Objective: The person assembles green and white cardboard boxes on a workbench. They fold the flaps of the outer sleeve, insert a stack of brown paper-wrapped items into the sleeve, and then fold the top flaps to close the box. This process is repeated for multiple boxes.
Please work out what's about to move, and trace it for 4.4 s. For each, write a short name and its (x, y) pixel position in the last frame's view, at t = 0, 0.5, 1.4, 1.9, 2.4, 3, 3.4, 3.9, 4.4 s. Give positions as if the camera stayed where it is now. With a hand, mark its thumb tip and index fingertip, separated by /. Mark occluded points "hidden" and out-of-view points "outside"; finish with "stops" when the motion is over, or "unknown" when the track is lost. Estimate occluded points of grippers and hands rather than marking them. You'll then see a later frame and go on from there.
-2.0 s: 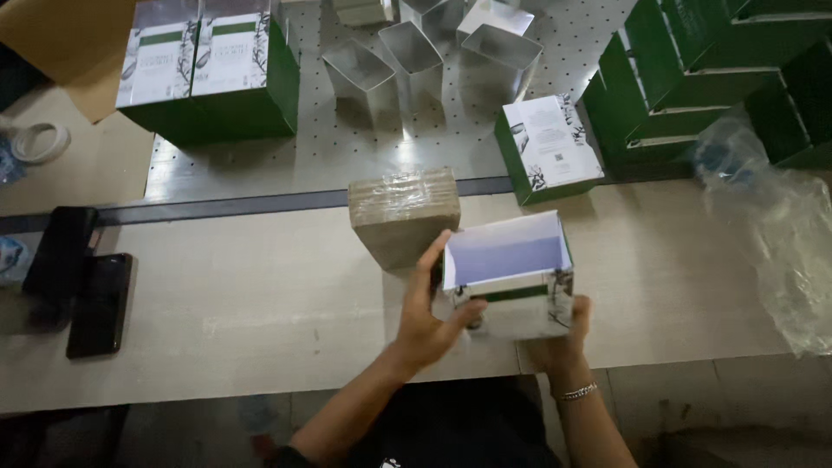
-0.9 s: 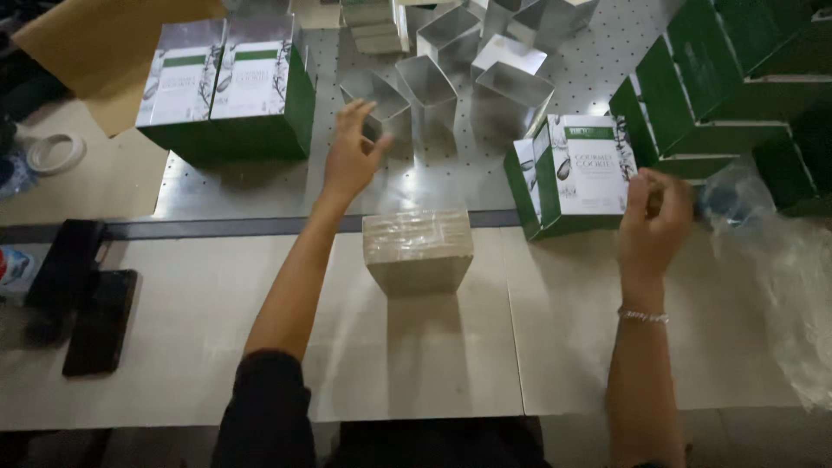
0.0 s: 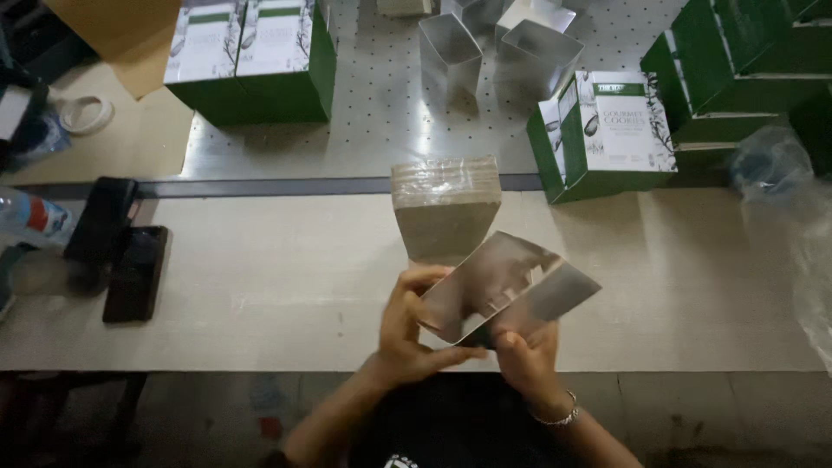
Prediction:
green and white cookie box: (614, 133) (614, 133) (614, 133) (614, 133) (614, 133) (588, 259) (561, 289) (504, 297) (483, 301)
silver inner sleeve: (507, 290) (481, 119) (453, 251) (461, 258) stops
tape-wrapped brown block: (446, 205) (446, 205) (461, 214) (469, 211) stops
left hand: (481, 368)/(439, 319) (413, 208)/(378, 114) (441, 271)/(425, 224) (441, 274)/(429, 215) (417, 265)/(389, 199) (567, 341)/(527, 246) (524, 335)/(526, 257) (511, 346)/(486, 261) (506, 345)/(484, 264)
right hand: (502, 337)/(534, 289) (499, 192)/(526, 75) (473, 276)/(484, 230) (488, 274)/(495, 229) (548, 219)/(590, 181) (541, 336)/(586, 333) (614, 320)/(634, 305) (524, 274)/(521, 273) (513, 287)/(499, 279)

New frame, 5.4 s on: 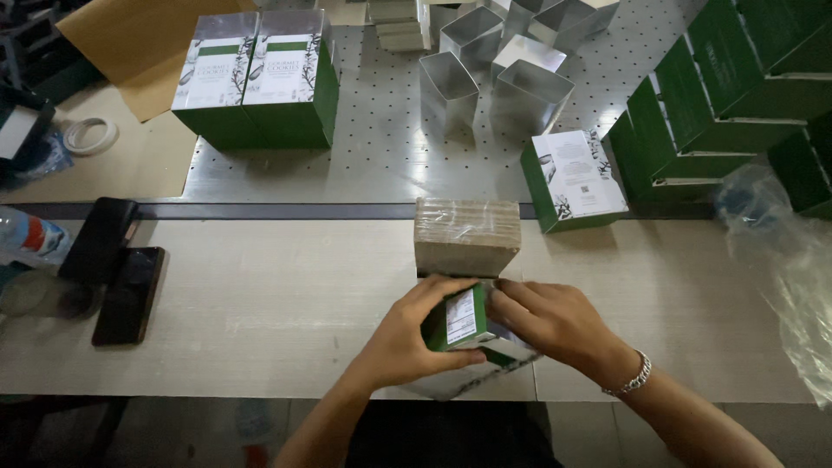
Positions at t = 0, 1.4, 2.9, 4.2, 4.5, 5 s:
green and white cookie box: (471, 331) (460, 329) (475, 310) (449, 301) (471, 321) (454, 333)
left hand: (483, 369)/(479, 289) (461, 311)/(457, 306) (482, 354)/(464, 276) (432, 341)/(415, 289) (450, 361)/(439, 310) (456, 373)/(453, 321)
right hand: (499, 316)/(496, 304) (466, 311)/(462, 298) (486, 295)/(489, 286) (635, 425)/(615, 380) (506, 408)/(499, 360) (460, 385)/(469, 373)

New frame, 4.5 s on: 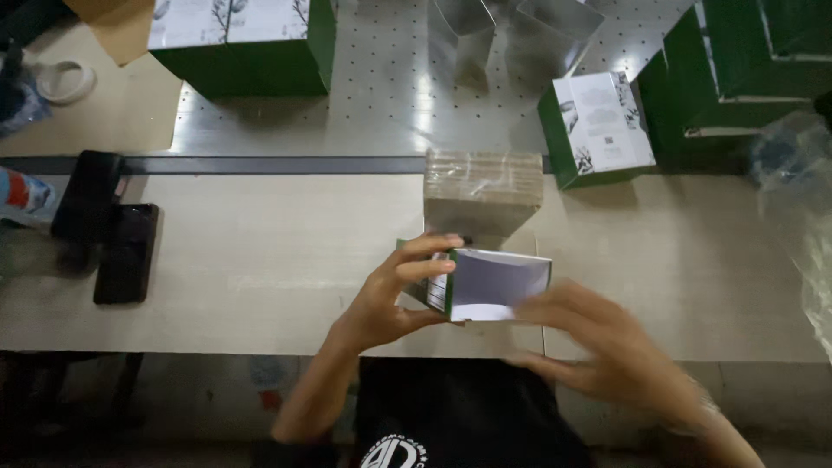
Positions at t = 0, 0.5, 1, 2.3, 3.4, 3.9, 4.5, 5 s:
green and white cookie box: (481, 282) (462, 293) (467, 293) (455, 297) (496, 293) (494, 298) (551, 308) (746, 150)
left hand: (460, 326)/(450, 274) (467, 338)/(465, 285) (468, 337)/(470, 281) (464, 354)/(435, 230) (462, 341)/(435, 262) (448, 338)/(426, 291) (494, 371)/(524, 364) (554, 382)/(558, 259)
right hand: (518, 373)/(512, 325) (470, 347)/(479, 336) (465, 344)/(481, 331) (483, 343)/(479, 329) (647, 375)/(623, 372) (567, 346)/(552, 302) (603, 327)/(573, 302) (631, 335)/(731, 301)

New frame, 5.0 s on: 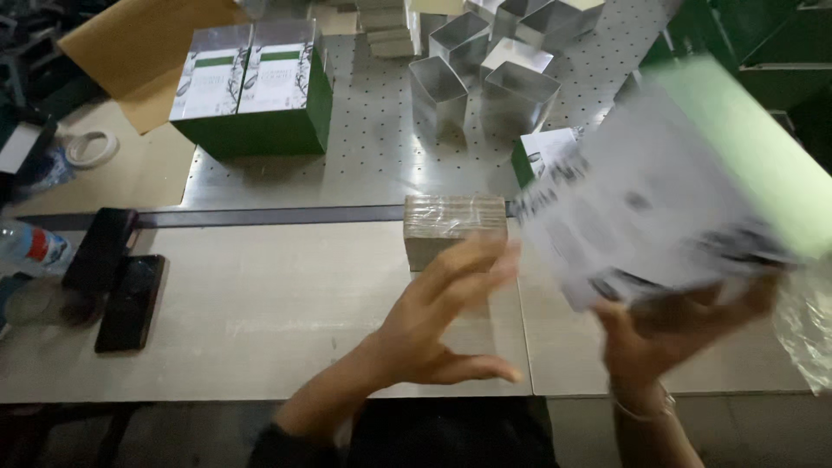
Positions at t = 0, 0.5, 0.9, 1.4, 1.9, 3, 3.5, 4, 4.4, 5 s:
green and white cookie box: (670, 189) (485, 99) (482, 121) (476, 151) (480, 202) (473, 228) stops
left hand: (515, 389)/(505, 277) (440, 163)/(391, 71) (438, 166)/(415, 103) (404, 207)/(393, 143) (409, 251)/(405, 190) (443, 289)/(431, 246) (444, 290)/(436, 237) (445, 284)/(426, 234) (445, 290)/(423, 232) (435, 274)/(426, 237)
right hand: (597, 357)/(677, 319) (516, 162)/(572, 73) (533, 164)/(545, 117) (532, 211)/(540, 157) (505, 266)/(525, 240) (489, 283)/(496, 251) (484, 277)/(493, 256) (496, 289)/(493, 253) (493, 291)/(488, 254) (494, 289)/(490, 280)

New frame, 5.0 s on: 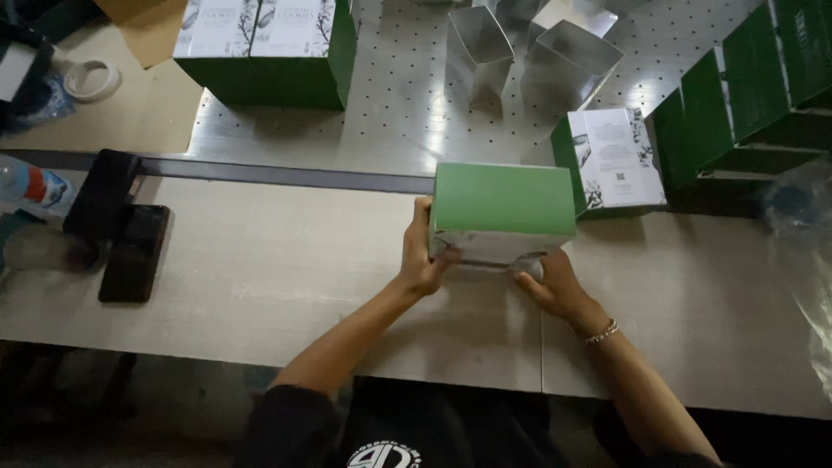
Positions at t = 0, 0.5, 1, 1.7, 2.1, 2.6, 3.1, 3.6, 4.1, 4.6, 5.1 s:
left hand: (459, 267)/(451, 222) (466, 285)/(446, 223) (479, 285)/(449, 207) (453, 294)/(449, 216) (432, 283)/(445, 231) (416, 257)/(449, 206) (435, 197)/(448, 235) (423, 199)/(452, 232) (407, 265)/(452, 219) (467, 310)/(433, 249) (464, 307)/(432, 255)
right hand: (515, 279)/(512, 268) (513, 287)/(524, 242) (515, 283)/(517, 269) (517, 277)/(512, 273) (525, 277)/(511, 256) (501, 276)/(504, 281) (526, 235)/(507, 238) (512, 230)/(486, 229) (523, 276)/(528, 266) (566, 293)/(506, 275) (541, 280)/(511, 281)

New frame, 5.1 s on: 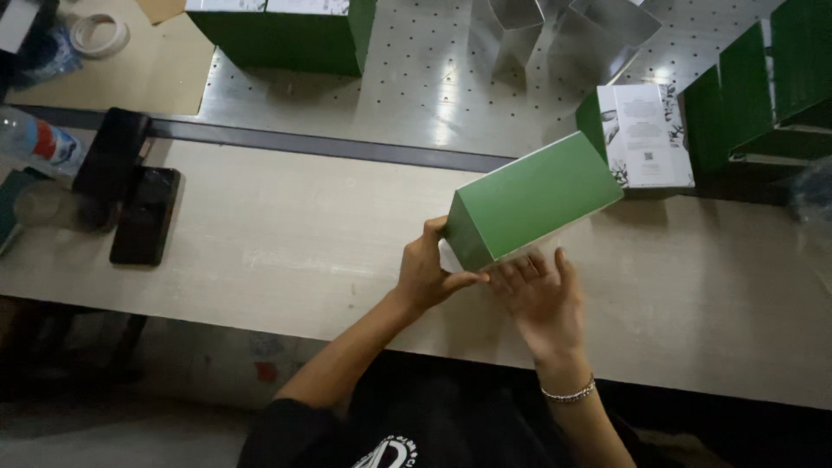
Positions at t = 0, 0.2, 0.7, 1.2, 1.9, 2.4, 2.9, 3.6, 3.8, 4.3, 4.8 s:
green and white cookie box: (530, 203) (535, 202) (535, 202) (529, 203) (534, 208) (539, 213) (519, 211) (486, 208) (487, 209) (446, 195) (444, 195)
left hand: (483, 284)/(452, 230) (485, 287)/(457, 218) (498, 289)/(483, 200) (462, 287)/(453, 218) (458, 273)/(446, 217) (458, 278)/(448, 220) (460, 250)/(459, 193) (470, 277)/(421, 208) (474, 277)/(422, 202) (434, 249)/(436, 217) (442, 248)/(426, 208)
right hand: (564, 260)/(532, 260) (540, 260)/(522, 253) (509, 279)/(527, 261) (551, 276)/(590, 221) (537, 244)/(560, 202) (528, 241)/(537, 204) (490, 325)/(553, 289) (571, 249)/(529, 234) (535, 243)/(520, 226) (495, 261)/(508, 217) (491, 263)/(497, 224)

